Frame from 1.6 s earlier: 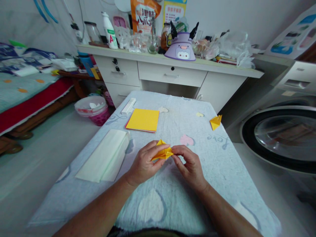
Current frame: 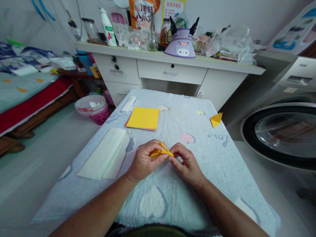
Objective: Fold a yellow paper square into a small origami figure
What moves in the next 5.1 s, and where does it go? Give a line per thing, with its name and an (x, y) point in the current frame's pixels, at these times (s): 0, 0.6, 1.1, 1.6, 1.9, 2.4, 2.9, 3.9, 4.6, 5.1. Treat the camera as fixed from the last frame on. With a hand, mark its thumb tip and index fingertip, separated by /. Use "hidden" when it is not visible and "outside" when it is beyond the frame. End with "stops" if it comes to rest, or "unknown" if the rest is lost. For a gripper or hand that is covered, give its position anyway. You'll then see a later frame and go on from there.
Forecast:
yellow folded origami paper: (162, 151) (161, 153) (162, 153) (165, 149) (169, 156) (170, 160) (170, 162) (168, 164) stops
left hand: (167, 154)/(166, 154) (166, 153)/(161, 136) (166, 151)/(165, 142) (168, 152)/(166, 145) (170, 158)/(169, 158) (170, 162)/(170, 161) (171, 165)/(170, 164) (174, 164)/(169, 168) (175, 161)/(169, 164) (174, 162)/(167, 166)
right hand: (169, 158)/(169, 159) (169, 158)/(168, 161) (170, 157)/(167, 158) (172, 155)/(170, 156) (180, 151)/(175, 155) (177, 155)/(175, 155) (178, 157)/(174, 158) (173, 156)/(176, 160) (172, 161)/(174, 159) (171, 158)/(175, 161)

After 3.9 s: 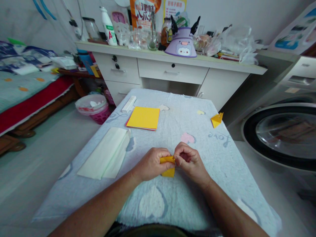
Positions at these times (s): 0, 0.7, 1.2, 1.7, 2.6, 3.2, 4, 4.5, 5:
yellow folded origami paper: (168, 165) (168, 162) (167, 164) (168, 161) (165, 163) (171, 150) (175, 163) (171, 149) (173, 147)
left hand: (174, 164)/(169, 168) (175, 161)/(169, 164) (174, 162)/(167, 166) (174, 159)/(167, 162) (167, 161)/(174, 157) (169, 152)/(166, 153) (172, 162)/(163, 165) (169, 149)/(167, 151) (167, 153)/(168, 145)
right hand: (174, 156)/(176, 161) (172, 161)/(174, 159) (171, 158)/(175, 161) (181, 148)/(181, 149) (172, 165)/(167, 162) (174, 154)/(172, 149) (174, 153)/(175, 158) (179, 148)/(175, 146) (180, 145)/(179, 143)

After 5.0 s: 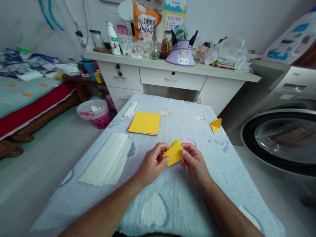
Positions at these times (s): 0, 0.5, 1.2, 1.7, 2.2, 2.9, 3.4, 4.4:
yellow folded origami paper: (174, 152) (172, 146) (169, 144) (171, 146) (171, 148) (170, 146) (168, 145) (170, 150)
right hand: (181, 151)/(180, 148) (181, 152)/(184, 142) (179, 152)/(180, 146) (180, 152)/(180, 145) (180, 156)/(177, 149) (178, 159)/(178, 150) (178, 161)/(176, 149) (178, 160)/(173, 157)

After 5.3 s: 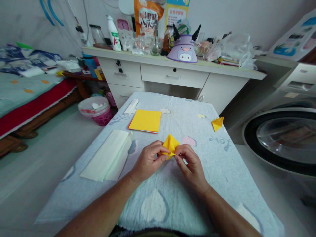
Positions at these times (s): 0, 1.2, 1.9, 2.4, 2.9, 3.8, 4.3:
yellow folded origami paper: (170, 146) (172, 153) (173, 159) (175, 164) (174, 161) (175, 164) (172, 149)
left hand: (166, 154)/(169, 155) (172, 160)/(170, 138) (175, 159)/(177, 145) (176, 165)/(177, 142) (177, 163)/(171, 165) (176, 166)/(168, 169) (174, 153)/(172, 150)
right hand: (176, 157)/(175, 158) (174, 158)/(176, 146) (175, 155)/(175, 157) (179, 153)/(179, 164) (175, 156)/(178, 161) (184, 149)/(181, 157) (176, 154)/(178, 155)

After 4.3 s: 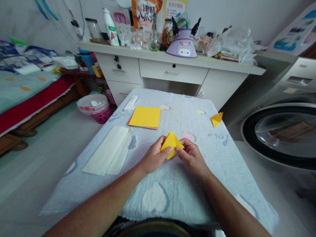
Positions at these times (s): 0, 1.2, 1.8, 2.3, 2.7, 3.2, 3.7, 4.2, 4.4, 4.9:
yellow folded origami paper: (171, 144) (174, 143) (168, 137) (167, 137) (169, 141) (169, 141) (172, 146) stops
left hand: (174, 148)/(172, 145) (168, 150)/(171, 144) (168, 146)/(168, 146) (169, 143)/(168, 141) (168, 149)/(172, 146) (165, 148)/(171, 146) (163, 150)/(175, 145) (164, 151)/(176, 146) stops
right hand: (176, 148)/(178, 149) (174, 150)/(175, 149) (180, 146)/(183, 141) (181, 148)/(177, 138) (180, 152)/(176, 140) (179, 152)/(174, 143) (182, 146)/(181, 146) (181, 147)/(180, 146) stops

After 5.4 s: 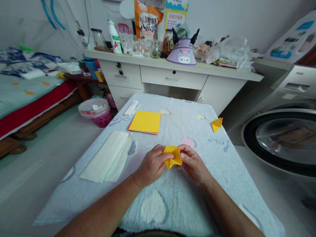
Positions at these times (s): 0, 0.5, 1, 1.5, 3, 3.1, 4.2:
yellow folded origami paper: (173, 156) (172, 158) (172, 160) (173, 161) (168, 151) (168, 151) (170, 155)
left hand: (166, 158)/(175, 157) (166, 160)/(173, 161) (167, 162)/(173, 161) (167, 162)/(176, 160) (168, 158)/(172, 156) (168, 158)/(172, 156) (172, 163)/(171, 149)
right hand: (181, 155)/(177, 152) (179, 156)/(177, 154) (177, 157)/(176, 156) (177, 156)/(179, 157) (177, 158)/(175, 160) stops

